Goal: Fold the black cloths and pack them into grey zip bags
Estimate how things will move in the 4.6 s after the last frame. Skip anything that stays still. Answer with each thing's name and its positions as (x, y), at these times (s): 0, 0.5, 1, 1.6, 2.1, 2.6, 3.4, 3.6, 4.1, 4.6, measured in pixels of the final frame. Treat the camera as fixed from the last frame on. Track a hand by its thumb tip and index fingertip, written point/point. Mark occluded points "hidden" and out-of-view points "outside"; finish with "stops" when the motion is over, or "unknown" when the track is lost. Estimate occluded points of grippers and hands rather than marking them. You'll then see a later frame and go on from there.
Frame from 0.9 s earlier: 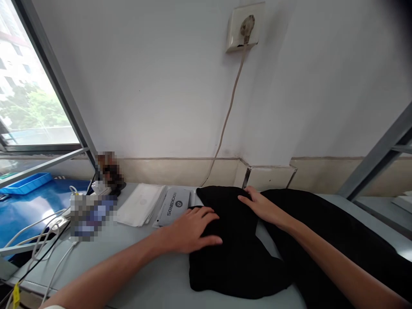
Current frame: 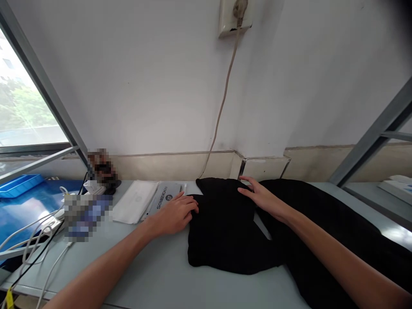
small black cloth: (227, 227) (219, 227) (223, 223) (225, 228) (225, 233) (222, 245) (225, 246) (225, 244) (224, 241) (226, 227)
left hand: (191, 211)/(198, 215) (193, 192)/(202, 186) (190, 180)/(196, 177) (209, 270)/(222, 222) (210, 228)/(211, 217) (209, 204)/(211, 201) (202, 192)/(200, 191) (202, 188)/(201, 186) (199, 183)/(199, 183) (199, 216)/(201, 215)
right hand: (238, 187)/(236, 178) (239, 188)/(237, 186) (243, 187)/(249, 186) (236, 216)/(229, 190) (232, 197)/(232, 183) (233, 194)/(241, 201) (236, 197)/(245, 199) (237, 195)/(239, 193) (236, 189)/(244, 193) (254, 211)/(245, 211)

